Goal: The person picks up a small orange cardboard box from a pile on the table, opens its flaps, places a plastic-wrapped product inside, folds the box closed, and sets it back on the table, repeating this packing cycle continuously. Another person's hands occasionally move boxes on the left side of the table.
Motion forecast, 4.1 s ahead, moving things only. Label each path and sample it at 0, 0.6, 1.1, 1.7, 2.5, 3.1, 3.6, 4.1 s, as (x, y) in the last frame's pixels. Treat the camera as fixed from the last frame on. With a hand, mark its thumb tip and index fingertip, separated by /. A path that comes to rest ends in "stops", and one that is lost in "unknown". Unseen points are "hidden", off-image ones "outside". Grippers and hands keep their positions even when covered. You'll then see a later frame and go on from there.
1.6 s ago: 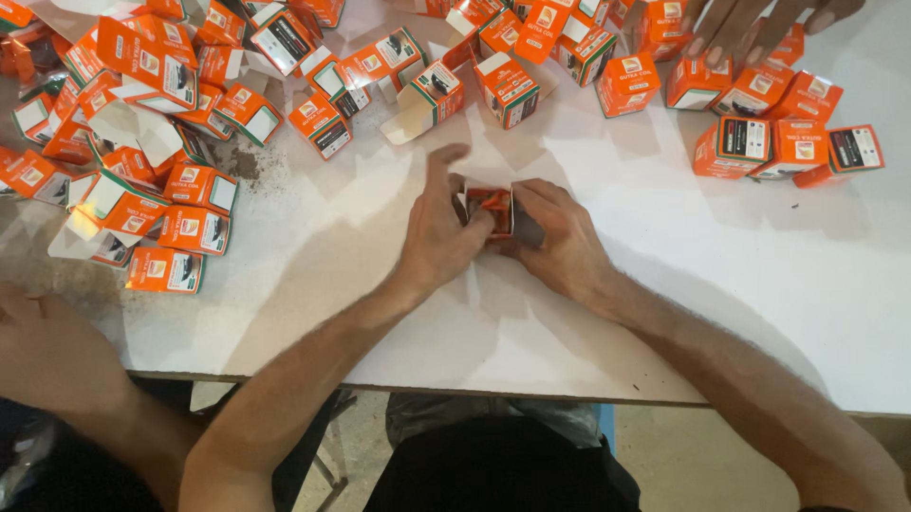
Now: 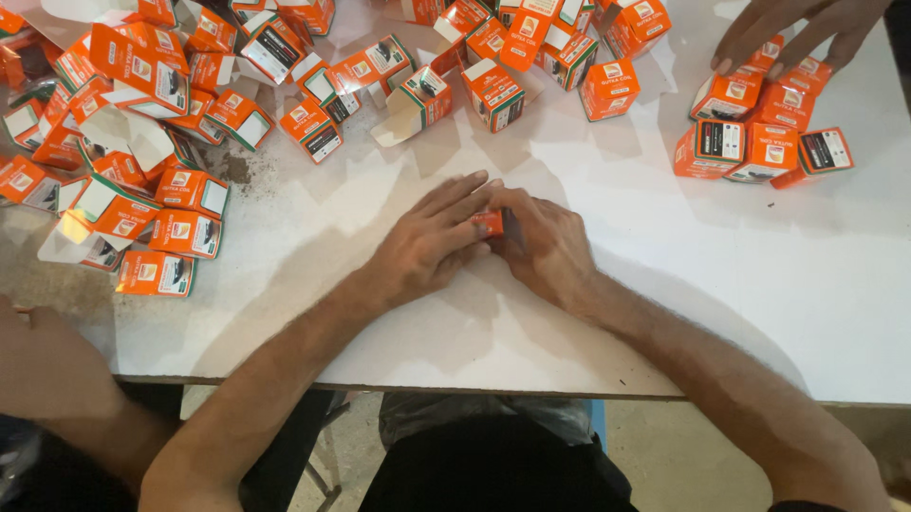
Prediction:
small orange cardboard box: (488, 225) (593, 86) stops
small orange cardboard box: (417, 104) (447, 105) (501, 166) (492, 197) (504, 211) (492, 206) (498, 205) (500, 204)
orange plastic-wrapped product: hidden hidden hidden (379, 5) (504, 206) (493, 206) hidden hidden
left hand: (487, 247)/(483, 229) (439, 122)/(448, 80) unknown
right hand: (490, 245)/(497, 207) (500, 205)/(532, 128) (498, 200)/(516, 124) (491, 226)/(504, 176) (490, 243)/(506, 190) (498, 240)/(499, 197) (501, 230)/(522, 183) (500, 236)/(508, 195)

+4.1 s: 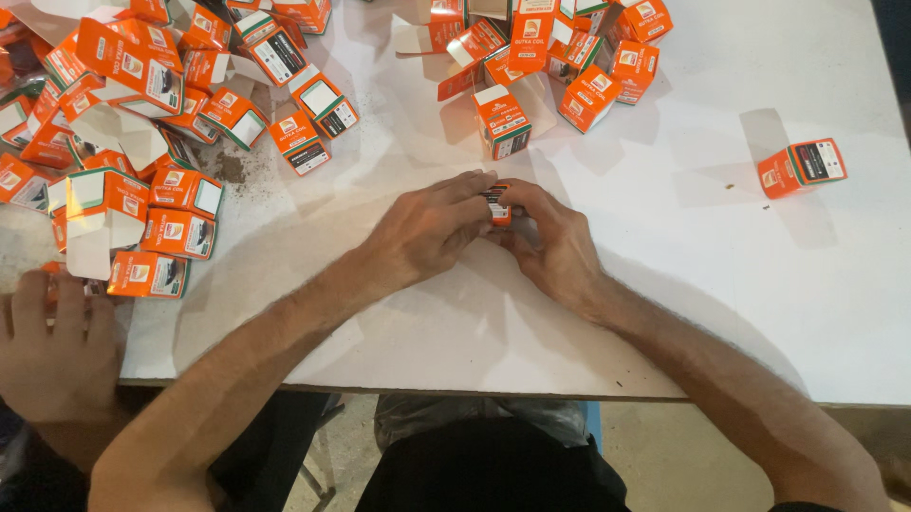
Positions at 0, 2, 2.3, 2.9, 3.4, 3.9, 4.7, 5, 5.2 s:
small orange cardboard box: (497, 206) (579, 126) stops
small orange cardboard box: hidden (474, 210) (472, 211) (498, 225) (491, 235) (473, 206) (469, 214) stops
orange plastic-wrapped product: hidden hidden outside (474, 200) (477, 232) (465, 210) (468, 216) hidden hidden
right hand: (497, 237)/(504, 197) (469, 240)/(474, 182) (472, 242)/(477, 188) (481, 253)/(474, 202) (492, 248)/(494, 212) (476, 249)/(480, 199) (475, 243)/(481, 201) (486, 237)/(502, 195) (482, 243)/(502, 197)

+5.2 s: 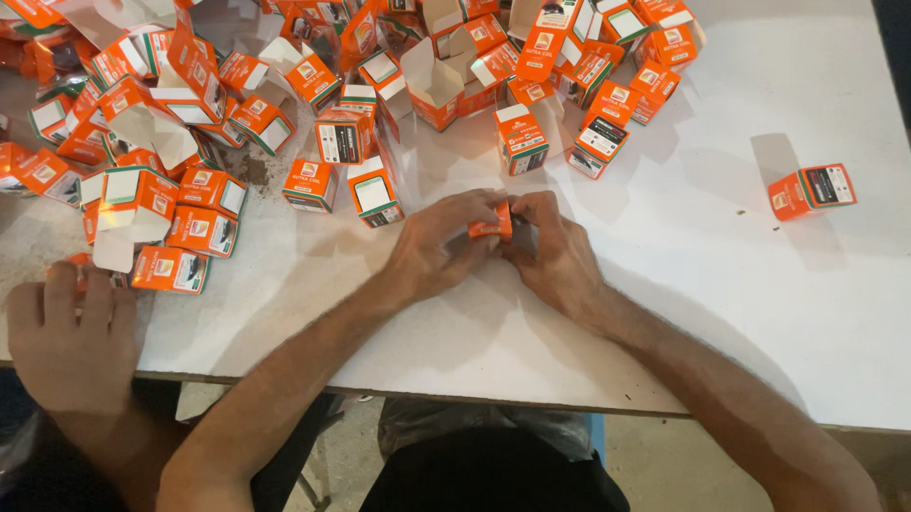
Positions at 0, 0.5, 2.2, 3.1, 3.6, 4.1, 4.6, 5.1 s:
small orange cardboard box: (491, 222) (508, 205) (643, 128) hidden hidden hidden hidden hidden
small orange cardboard box: (521, 139) (521, 139) (497, 215) (454, 153) (512, 229) (499, 235) (504, 231) (489, 234)
orange plastic-wrapped product: hidden hidden (353, 35) (421, 195) (509, 254) (508, 223) (506, 227) (486, 229)
left hand: (487, 242)/(492, 218) (445, 226)/(444, 196) (389, 39)/(362, 5) (449, 193)/(411, 170) (493, 248)/(511, 213) (484, 220)/(464, 183) (520, 248)/(485, 190) (491, 227)/(477, 209)
right hand: (501, 251)/(523, 207) (502, 227)/(518, 166) (522, 251)/(521, 184) (454, 194)/(474, 127) (509, 263)/(512, 191) (498, 265)/(505, 211) (514, 264)/(522, 182) (502, 266)/(516, 203)

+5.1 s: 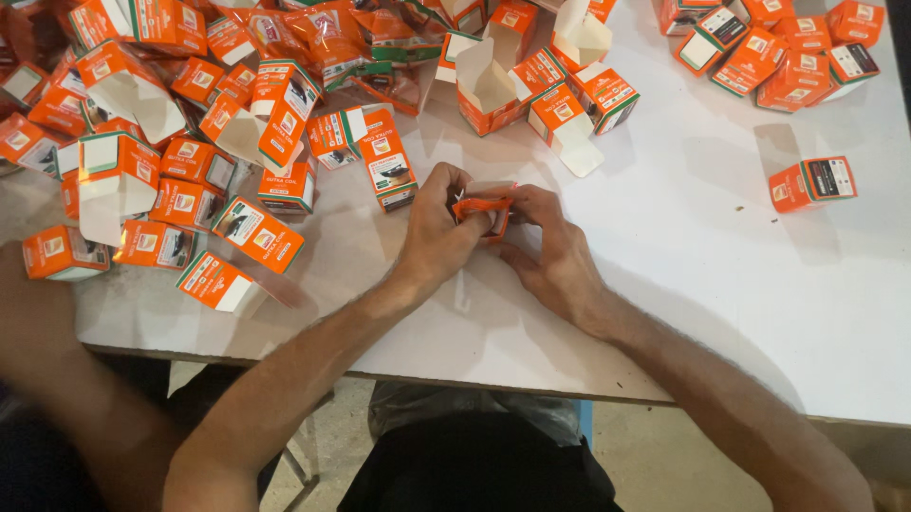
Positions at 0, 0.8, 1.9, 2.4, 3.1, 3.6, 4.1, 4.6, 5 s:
small orange cardboard box: (484, 218) (486, 220) (480, 226) (713, 115) stops
small orange cardboard box: (487, 90) (487, 90) (487, 90) (542, 129) (516, 213) (536, 227) (506, 223) (498, 212) (499, 218)
orange plastic-wrapped product: hidden hidden hidden (437, 118) (459, 148) (512, 204) (502, 218) (495, 215) hidden
left hand: (485, 210)/(472, 192) (478, 204)/(470, 203) (477, 261)/(481, 242) (524, 167)/(519, 145) (457, 164)/(479, 118) (511, 240)/(518, 221) (500, 220)/(488, 186) (481, 214)/(491, 190) (499, 212)/(503, 185)
right hand: (496, 251)/(513, 187) (496, 253)/(500, 209) (488, 261)/(491, 209) (549, 210)/(590, 130) (508, 245)/(521, 191) (522, 254)/(524, 205) (507, 258)/(524, 202) (514, 251)/(513, 202) (506, 251)/(523, 207)

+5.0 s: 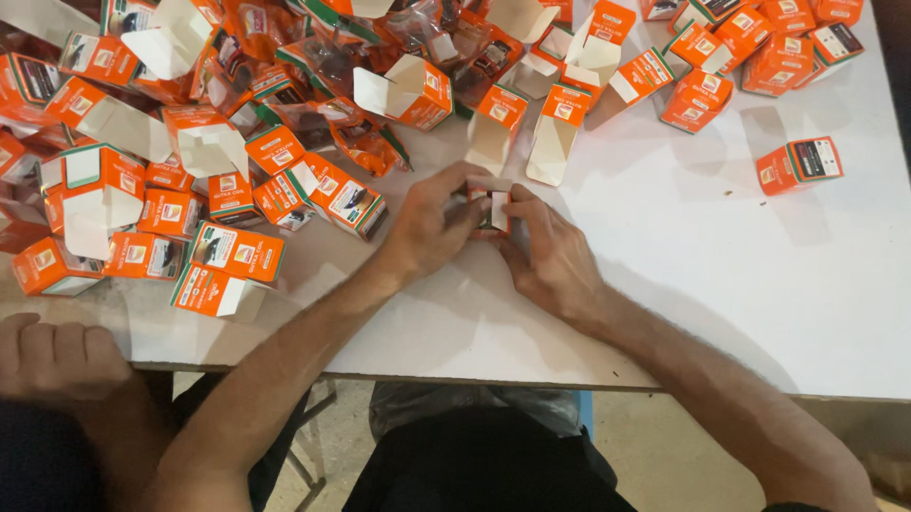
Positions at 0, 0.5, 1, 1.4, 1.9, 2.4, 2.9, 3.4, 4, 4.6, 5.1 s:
small orange cardboard box: (490, 212) (494, 211) (495, 217) (568, 162) (675, 124) stops
small orange cardboard box: (495, 124) (495, 124) (495, 124) (495, 124) (514, 218) (498, 207) (499, 209) (496, 218) (507, 219) (489, 216) (490, 224)
orange plastic-wrapped product: hidden hidden hidden (373, 143) (373, 143) (321, 114) (384, 178) (433, 208) (500, 217) (486, 217) hidden
left hand: (490, 206)/(492, 179) (491, 235)/(490, 216) (493, 243)/(489, 224) (475, 209)/(468, 167) (486, 237)/(483, 194) (399, 143)/(364, 110) (372, 216)/(379, 149) (443, 231)/(419, 205) (494, 221)/(498, 199) (462, 208)/(479, 196) (486, 251)/(492, 215)
right hand: (499, 245)/(513, 200) (504, 246)/(511, 199) (504, 249)/(506, 200) (570, 202)/(576, 171) (500, 247)/(512, 175) (498, 236)/(518, 172) (497, 242)/(510, 186) (495, 252)/(500, 199) (497, 256)/(505, 197) (498, 252)/(494, 206) (499, 249)/(515, 204)

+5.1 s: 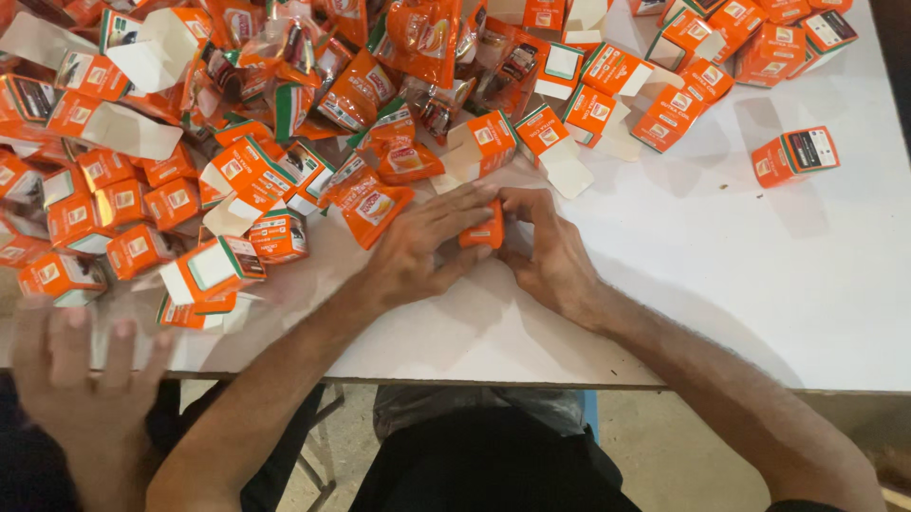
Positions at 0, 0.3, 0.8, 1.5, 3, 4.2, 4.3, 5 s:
small orange cardboard box: (483, 225) (487, 225) (636, 101) (613, 120) stops
small orange cardboard box: (483, 145) (483, 145) (495, 145) (504, 192) (468, 207) (470, 213) (471, 215) (672, 126)
small orange cardboard box: hidden hidden hidden (492, 128) (492, 128) (492, 128) (492, 128) (512, 131)
orange plastic-wrapped product: (367, 202) (367, 202) (367, 202) (373, 210) (465, 214) hidden hidden hidden
left hand: (481, 251)/(485, 215) (484, 253)/(484, 233) (485, 182)/(483, 124) (398, 229)/(372, 172) (473, 204)/(472, 186) (468, 235)/(464, 216) (469, 242)/(465, 227) (481, 155)/(506, 98)
right hand: (494, 249)/(508, 203) (498, 255)/(496, 222) (583, 158)/(606, 119) (497, 225)/(518, 171) (481, 247)/(499, 185) (485, 244)/(490, 186) (487, 245)/(486, 192) (528, 192)/(579, 114)

